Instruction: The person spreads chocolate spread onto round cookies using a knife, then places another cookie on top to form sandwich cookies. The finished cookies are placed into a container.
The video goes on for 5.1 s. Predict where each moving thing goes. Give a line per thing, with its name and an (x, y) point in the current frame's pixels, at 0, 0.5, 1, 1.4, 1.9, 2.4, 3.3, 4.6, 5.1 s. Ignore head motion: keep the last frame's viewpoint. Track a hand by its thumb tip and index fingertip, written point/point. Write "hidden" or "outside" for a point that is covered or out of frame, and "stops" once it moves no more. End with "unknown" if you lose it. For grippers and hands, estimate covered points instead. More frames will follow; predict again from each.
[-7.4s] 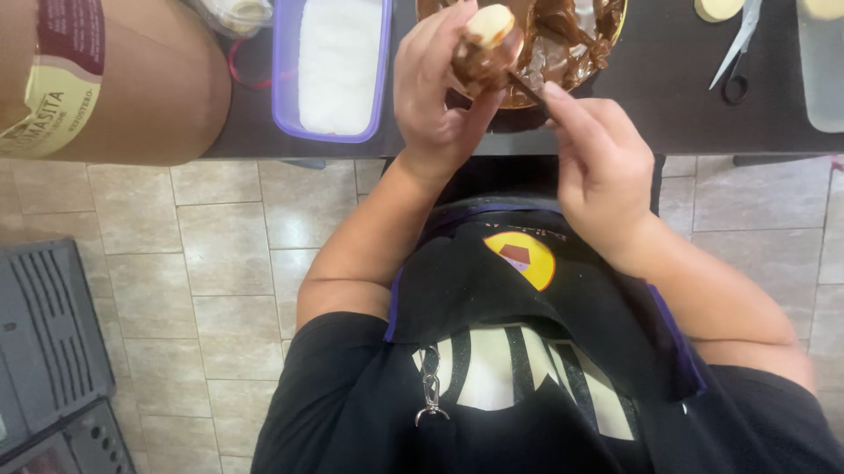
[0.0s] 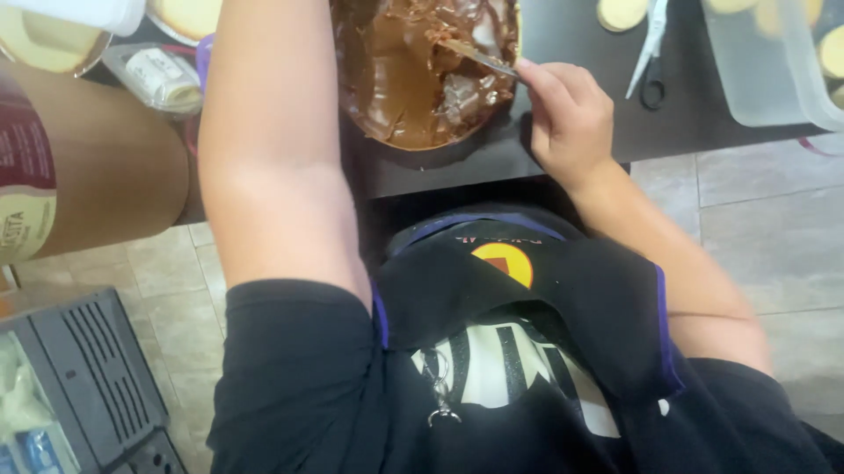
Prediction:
metal table knife: (498, 65) (649, 145) (579, 114) (498, 39) (464, 119) (470, 128) (460, 181) hidden (475, 124)
round pale cookie: (621, 12) (481, 60) (377, 96) (469, 197) (491, 193) (448, 171) (409, 143) (426, 162) (422, 166)
right hand: (542, 88)/(520, 68) (654, 175)/(652, 145) (611, 144)/(596, 117) (562, 64)/(513, 38) (520, 129)/(478, 113) (508, 149)/(482, 127) (510, 183)/(478, 181) (490, 82)/(471, 64) (506, 121)/(477, 109)

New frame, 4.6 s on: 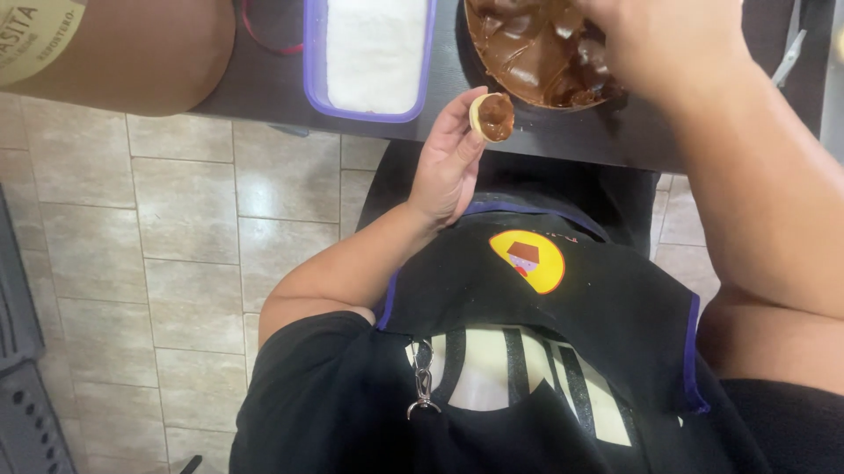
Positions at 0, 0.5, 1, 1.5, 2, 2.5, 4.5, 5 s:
metal table knife: hidden (589, 84) (595, 100) (603, 114) (655, 94) (639, 68) (649, 84) (649, 84)
round pale cookie: (491, 117) (488, 122) (515, 102) (507, 117) (485, 106) (459, 96) (608, 57) (654, 57)
left hand: (483, 134)/(481, 93) (481, 137)/(478, 97) (506, 120)/(513, 72) (484, 139)/(503, 80) (474, 130)/(489, 71) (449, 121)/(443, 62) (606, 76)/(608, 20) (653, 81)/(652, 19)
right hand: (610, 47)/(597, 22) (622, 91)/(595, 70) (617, 125)/(610, 103) (660, 122)/(621, 122) (728, 115)/(693, 102) (670, 99)/(665, 69) unknown

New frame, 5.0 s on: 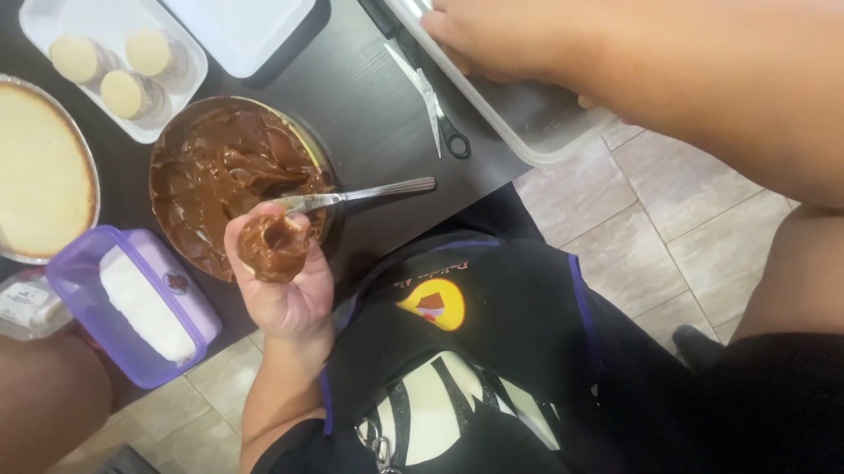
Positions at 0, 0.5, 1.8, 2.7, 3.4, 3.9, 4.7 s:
metal table knife: (346, 196) (346, 196) (346, 196) (409, 202) (317, 300) (305, 295) (295, 313)
round pale cookie: (272, 246) (289, 238) (194, 342) (194, 317) (186, 364) (201, 340) (192, 341)
round pale cookie: hidden hidden (222, 356) (214, 333) (213, 380) (229, 356) (217, 347)
left hand: (280, 268)/(250, 224) (300, 261)/(276, 214) (244, 365)/(178, 332) (231, 351)/(181, 308) (238, 382)/(171, 364) (232, 347)/(189, 343) (224, 353)/(177, 341)

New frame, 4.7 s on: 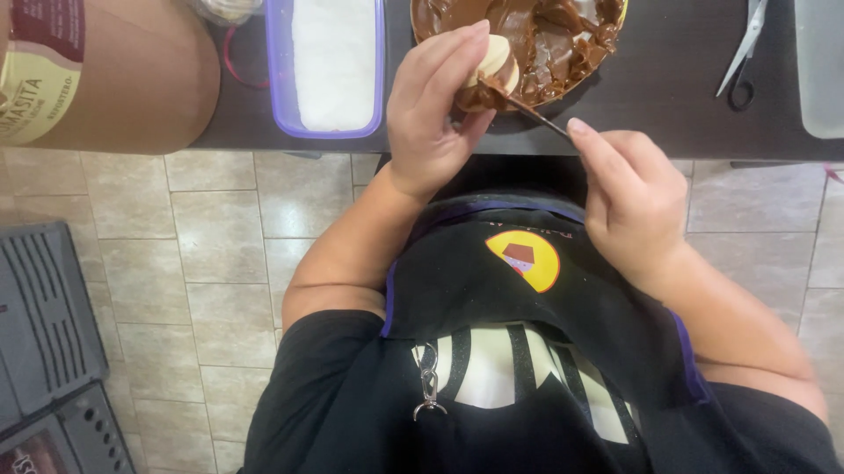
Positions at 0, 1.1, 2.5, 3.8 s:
metal table knife: (543, 120) (540, 105) (551, 97) (620, 22)
round pale cookie: (489, 57) (487, 40) (475, 62) hidden
round pale cookie: (504, 82) (504, 68) (488, 97) hidden
left hand: (494, 97)/(481, 43) (495, 92)/(474, 33) (504, 92)/(467, 40) (292, 24)/(288, 35)
right hand: (602, 155)/(577, 128) (595, 145)/(574, 115) (581, 139)/(567, 103) (649, 60)/(646, 26)

